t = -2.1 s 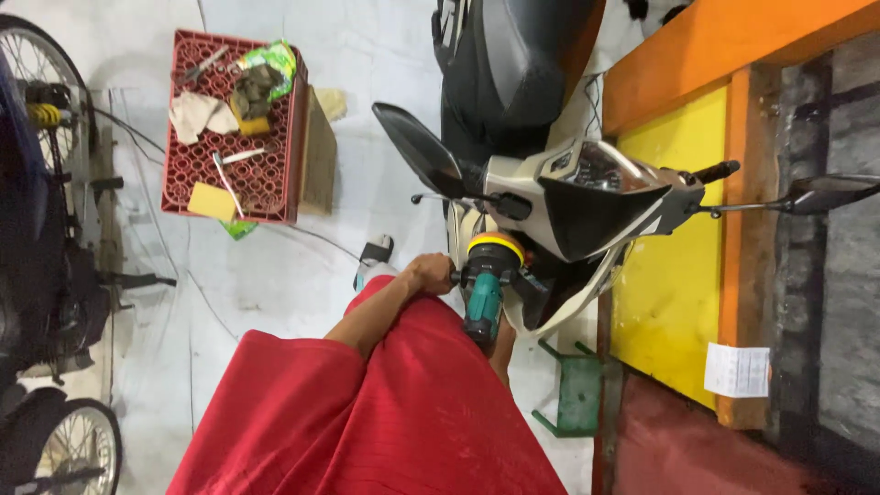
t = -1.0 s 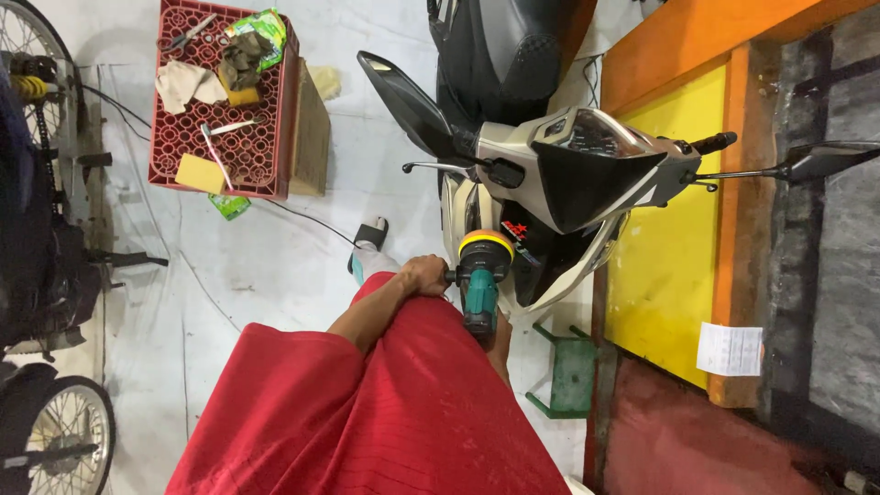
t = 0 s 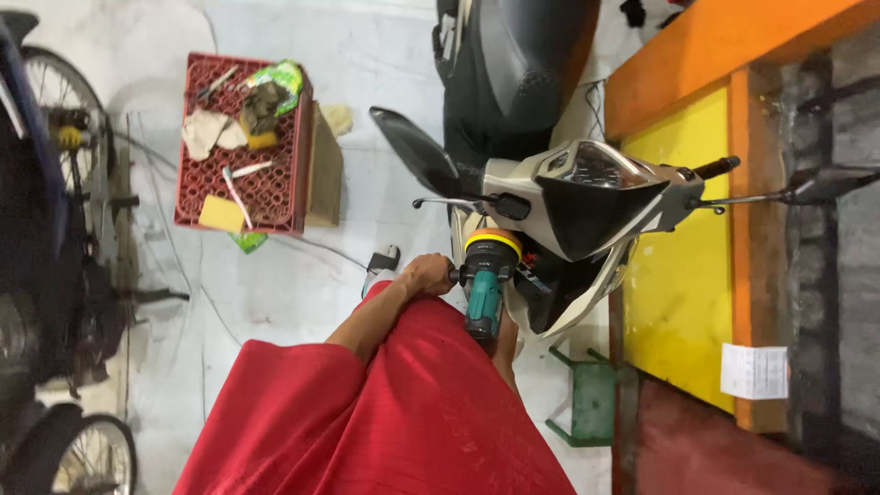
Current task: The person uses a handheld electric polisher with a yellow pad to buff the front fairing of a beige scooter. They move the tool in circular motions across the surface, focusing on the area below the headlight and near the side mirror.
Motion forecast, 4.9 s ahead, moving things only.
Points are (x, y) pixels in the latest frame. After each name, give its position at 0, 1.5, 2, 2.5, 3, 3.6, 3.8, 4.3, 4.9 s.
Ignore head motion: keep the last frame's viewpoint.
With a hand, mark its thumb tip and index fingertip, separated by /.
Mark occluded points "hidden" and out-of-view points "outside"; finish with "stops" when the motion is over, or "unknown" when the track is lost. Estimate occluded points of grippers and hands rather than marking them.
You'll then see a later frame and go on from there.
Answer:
teal electric polisher with yellow pad: (487, 279) (493, 308) (483, 290) (484, 289) (491, 285) (495, 296) (496, 303) (498, 309) (481, 297)
left hand: (453, 278)/(445, 280) (459, 310)/(451, 310) (451, 295)/(443, 299) (449, 289)/(443, 292) (456, 282)/(449, 282) (460, 300)/(453, 302) (462, 307)/(455, 308) (465, 314)/(456, 315) (447, 303)/(441, 304)
right hand: (474, 313)/(483, 307) (482, 342)/(491, 332) (476, 324)/(485, 314) (472, 326)/(482, 318) (484, 320)/(489, 315) (482, 332)/(489, 326) (488, 338)/(495, 333) (490, 345)/(498, 333) (471, 335)/(478, 327)

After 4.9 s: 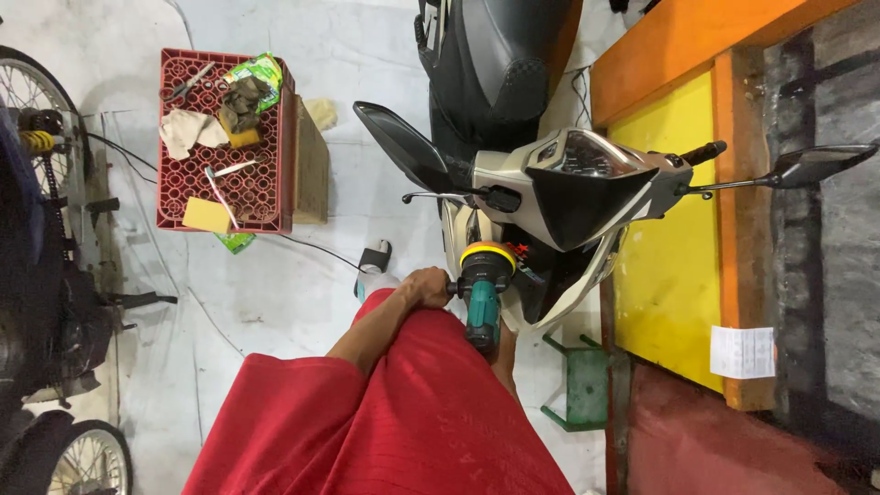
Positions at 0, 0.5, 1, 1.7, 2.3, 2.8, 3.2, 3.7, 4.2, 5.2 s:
teal electric polisher with yellow pad: (484, 289) (482, 287) (481, 293) (498, 303) (495, 299) (495, 293) (502, 287) (496, 291) (489, 294) (489, 300)
left hand: (450, 296)/(443, 296) (444, 286)/(437, 286) (449, 288)/(440, 286) (462, 307)/(454, 307) (459, 303)/(450, 304) (458, 295)/(451, 295) (463, 283)/(457, 284) (457, 290)/(452, 290) (449, 298)/(444, 299) (452, 302)/(445, 301)
right hand: (475, 327)/(481, 319) (463, 316)/(471, 309) (463, 323)/(464, 316) (489, 339)/(494, 329) (489, 334)/(493, 326) (474, 326)/(489, 319) (473, 326)/(485, 317) (479, 337)/(489, 330) (474, 337)/(484, 332) (483, 336)/(485, 335)

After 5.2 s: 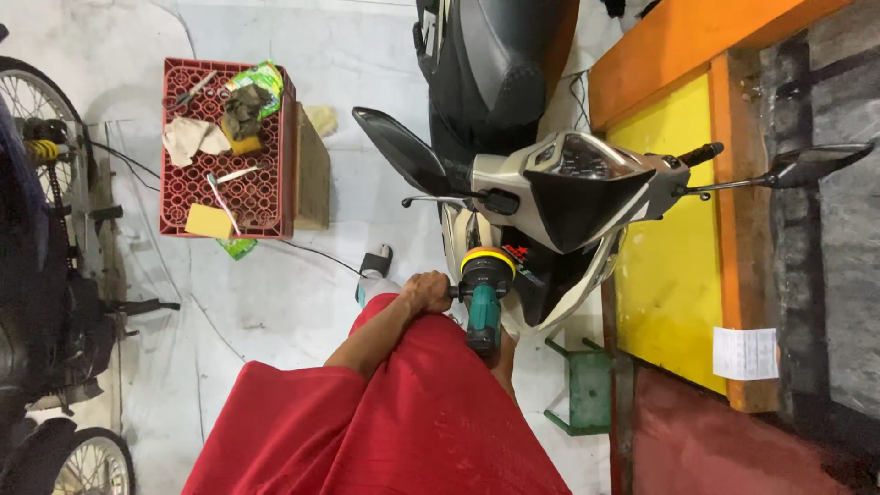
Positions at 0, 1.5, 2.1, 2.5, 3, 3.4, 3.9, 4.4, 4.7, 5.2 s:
teal electric polisher with yellow pad: (484, 293) (492, 302) (489, 301) (488, 298) (488, 281) (479, 271) (485, 253) (487, 270) (476, 282) (477, 272)
left hand: (447, 296)/(441, 294) (453, 303)/(446, 302) (454, 307)/(447, 306) (450, 301)/(445, 301) (448, 275)/(442, 276) (444, 265)/(436, 263) (449, 253)/(444, 252) (450, 271)/(445, 271) (443, 289)/(435, 283) (442, 276)/(434, 277)
right hand: (477, 328)/(480, 327) (480, 337)/(486, 335) (484, 339)/(491, 333) (475, 336)/(481, 328) (470, 316)/(475, 306) (468, 290)/(479, 283) (475, 286)/(482, 282) (478, 295)/(487, 288) (472, 310)/(480, 304) (465, 304)/(473, 293)

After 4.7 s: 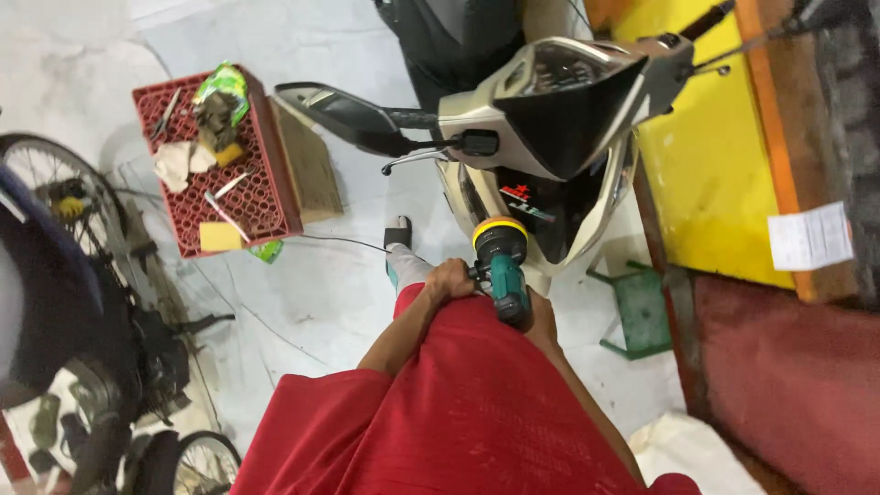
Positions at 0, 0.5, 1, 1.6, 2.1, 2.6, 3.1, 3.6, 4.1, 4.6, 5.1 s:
teal electric polisher with yellow pad: (503, 264) (500, 256) (494, 247) (507, 272) (503, 277) (513, 273) (498, 270) (496, 263) (505, 266) (505, 276) (514, 295)
left hand: (474, 277)/(465, 273) (468, 267)/(460, 268) (461, 260)/(453, 263) (473, 280)/(465, 281) (474, 293)/(465, 290) (480, 290)/(473, 285) (467, 287)/(461, 285) (463, 276)/(457, 278) (470, 275)/(463, 275) (473, 289)/(466, 285) (488, 301)/(476, 296)
right hand: (502, 298)/(510, 288) (492, 297)/(498, 282) (495, 287)/(502, 271) (499, 309)/(506, 299) (503, 320)/(508, 307) (513, 317)/(519, 306) (502, 313)/(508, 303) (494, 305)/(500, 295) (493, 308)/(506, 292) (503, 317)/(513, 304) (514, 339)/(523, 328)

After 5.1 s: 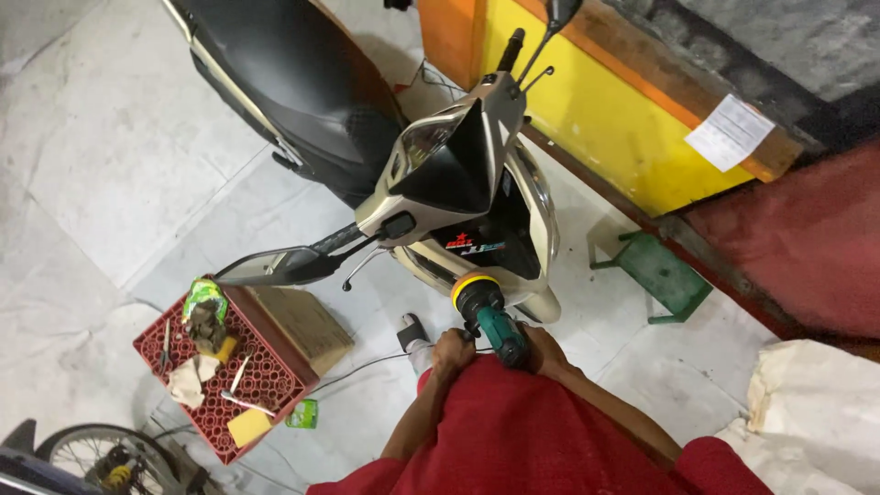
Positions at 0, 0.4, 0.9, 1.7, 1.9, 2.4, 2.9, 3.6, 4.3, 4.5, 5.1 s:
teal electric polisher with yellow pad: (488, 315) (495, 318) (491, 311) (463, 300) (461, 300) (466, 291) (475, 280) (477, 290) (477, 293) (473, 291) (452, 288)
left hand: (474, 335)/(467, 338) (479, 339)/(473, 343) (475, 330)/(469, 333) (452, 323)/(444, 326) (449, 320)/(443, 321) (453, 310)/(445, 313) (461, 297)/(458, 290) (464, 309)/(454, 313) (462, 318)/(454, 323) (458, 320)/(449, 321) (436, 311)/(433, 315)
right hand: (504, 349)/(509, 336) (515, 349)/(514, 340) (507, 350)/(514, 334) (489, 333)/(495, 321) (490, 328)/(496, 316) (495, 318)/(498, 314) (496, 313)/(504, 305) (499, 319)/(507, 310) (495, 324)/(505, 315) (490, 321)/(501, 314) (475, 311)/(476, 299)

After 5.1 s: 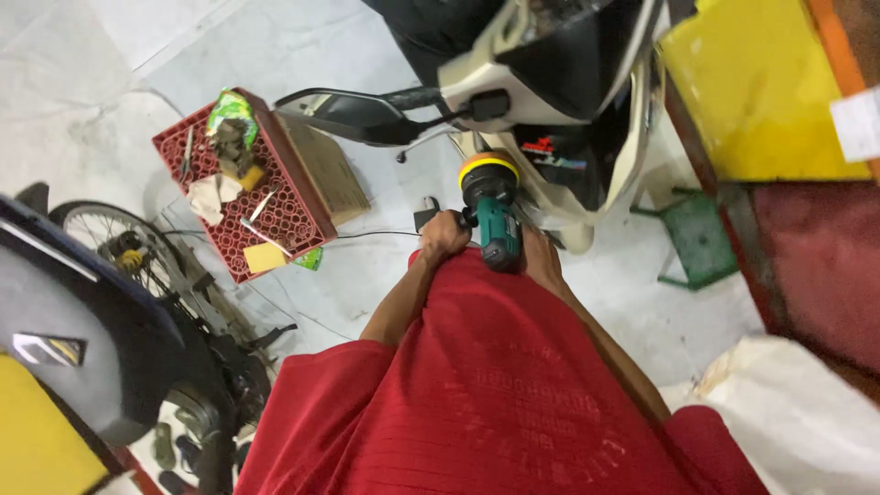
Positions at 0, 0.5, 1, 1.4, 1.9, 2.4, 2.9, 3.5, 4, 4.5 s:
teal electric polisher with yellow pad: (492, 205) (503, 207) (497, 210) (498, 210) (502, 218) (501, 225) (492, 224) (494, 218) (492, 221) (500, 225)
left hand: (466, 222)/(460, 223) (474, 224)/(471, 225) (472, 229)/(468, 233) (470, 233)/(467, 234) (475, 239)/(472, 242) (476, 246)/(472, 250) (467, 247)/(464, 248) (468, 240)/(464, 244) (469, 242)/(465, 247) (473, 249)/(470, 250)
right hand: (509, 241)/(514, 227) (507, 252)/(517, 233) (509, 254)/(512, 229) (510, 250)/(514, 227) (519, 261)/(520, 236) (516, 263)/(520, 243) (503, 265)/(510, 240) (508, 259)/(512, 236) (507, 263)/(511, 241) (510, 268)/(514, 243)

